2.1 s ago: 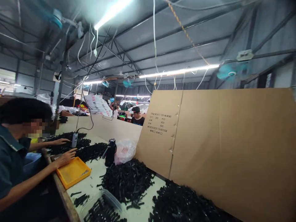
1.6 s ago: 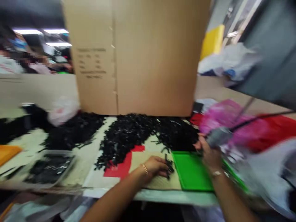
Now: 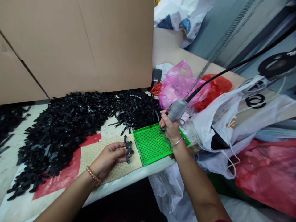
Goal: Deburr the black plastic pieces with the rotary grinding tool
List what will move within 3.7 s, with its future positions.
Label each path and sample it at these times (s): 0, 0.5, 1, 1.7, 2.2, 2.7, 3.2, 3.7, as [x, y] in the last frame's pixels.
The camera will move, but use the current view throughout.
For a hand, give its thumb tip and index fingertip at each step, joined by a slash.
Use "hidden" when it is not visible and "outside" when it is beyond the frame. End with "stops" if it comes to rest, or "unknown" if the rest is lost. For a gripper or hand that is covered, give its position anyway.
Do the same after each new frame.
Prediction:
grey corded rotary tool: [175, 112] [173, 112] [167, 115] [143, 120] [143, 121] [144, 120] [145, 120] [142, 122]
right hand: [162, 114]/[161, 113] [160, 115]/[160, 116] [152, 116]/[150, 114] [127, 125]/[127, 123] [127, 126]/[127, 123] [128, 126]/[128, 123] [128, 126]/[128, 123] [126, 128]/[125, 125]

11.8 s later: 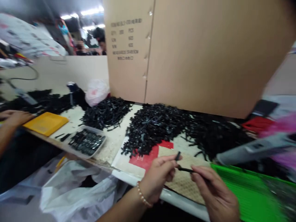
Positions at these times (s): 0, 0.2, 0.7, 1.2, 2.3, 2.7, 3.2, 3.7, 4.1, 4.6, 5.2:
black plastic linked piece: [180, 165] [182, 165] [178, 160] [172, 159] [174, 161] [175, 162] [173, 161] [173, 162] [173, 162] [162, 160] [156, 159]
left hand: [181, 163]/[184, 160] [182, 164]/[181, 163] [178, 159]/[179, 155] [173, 163]/[172, 157] [176, 164]/[177, 166] [175, 164]/[174, 164] [175, 164]/[173, 165] [173, 164]/[171, 168] [175, 165]/[172, 171] [162, 152]/[162, 155] [156, 152]/[157, 154]
right hand: [194, 176]/[193, 169] [193, 173]/[195, 172] [191, 183]/[184, 175] [183, 161]/[183, 154] [184, 173]/[177, 163] [181, 174]/[178, 164] [180, 174]/[175, 166] [179, 175]/[174, 166] [179, 176]/[173, 166] [174, 143]/[172, 140] [179, 136]/[175, 135]

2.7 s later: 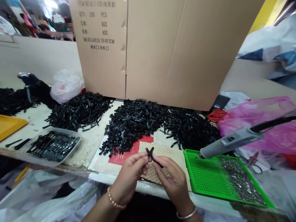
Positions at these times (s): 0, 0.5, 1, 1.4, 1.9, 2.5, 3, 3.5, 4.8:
black plastic linked piece: [151, 155] [150, 155] [149, 155] [149, 156] [139, 155] [134, 155] [146, 155] [146, 158] [148, 167]
left hand: [151, 157]/[150, 157] [151, 157]/[150, 158] [149, 157]/[148, 161] [150, 158]/[149, 164] [139, 148]/[140, 150] [133, 148]/[135, 149] [141, 153]/[145, 153] [146, 153]/[151, 157] [148, 166]/[149, 171]
right hand: [156, 166]/[153, 157] [155, 166]/[151, 159] [155, 166]/[150, 159] [155, 168]/[149, 160] [152, 137]/[150, 134] [156, 130]/[154, 129] [149, 150]/[147, 149] [162, 153]/[158, 141] [153, 155]/[154, 147]

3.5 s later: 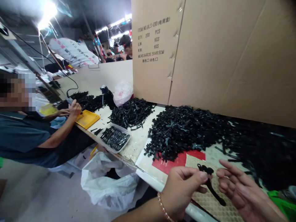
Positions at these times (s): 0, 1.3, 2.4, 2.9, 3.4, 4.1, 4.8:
black plastic linked piece: [209, 179] [209, 191] [214, 196] [216, 194] [208, 191] [194, 176] [263, 206]
left hand: [212, 174]/[213, 180] [212, 190]/[210, 197] [223, 197]/[219, 204] [223, 197]/[220, 204] [215, 192]/[210, 199] [199, 178]/[196, 178] [284, 212]/[266, 206]
right hand: [231, 181]/[220, 163] [217, 180]/[216, 169] [219, 186]/[216, 172] [216, 183]/[214, 171] [210, 180]/[209, 169] [201, 187]/[199, 178] outside

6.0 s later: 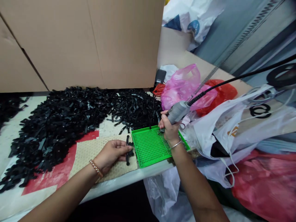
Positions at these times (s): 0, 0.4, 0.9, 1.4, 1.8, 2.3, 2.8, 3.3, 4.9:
grey corded rotary tool: [175, 114] [176, 115] [174, 115] [187, 114] [153, 119] [150, 121] [152, 121] [145, 122] hidden
right hand: [162, 115]/[162, 114] [163, 115]/[163, 114] [161, 116]/[162, 115] [170, 113]/[168, 112] [139, 120]/[139, 118] [138, 121]/[138, 119] [138, 122]/[138, 120] [130, 124]/[132, 124] unknown

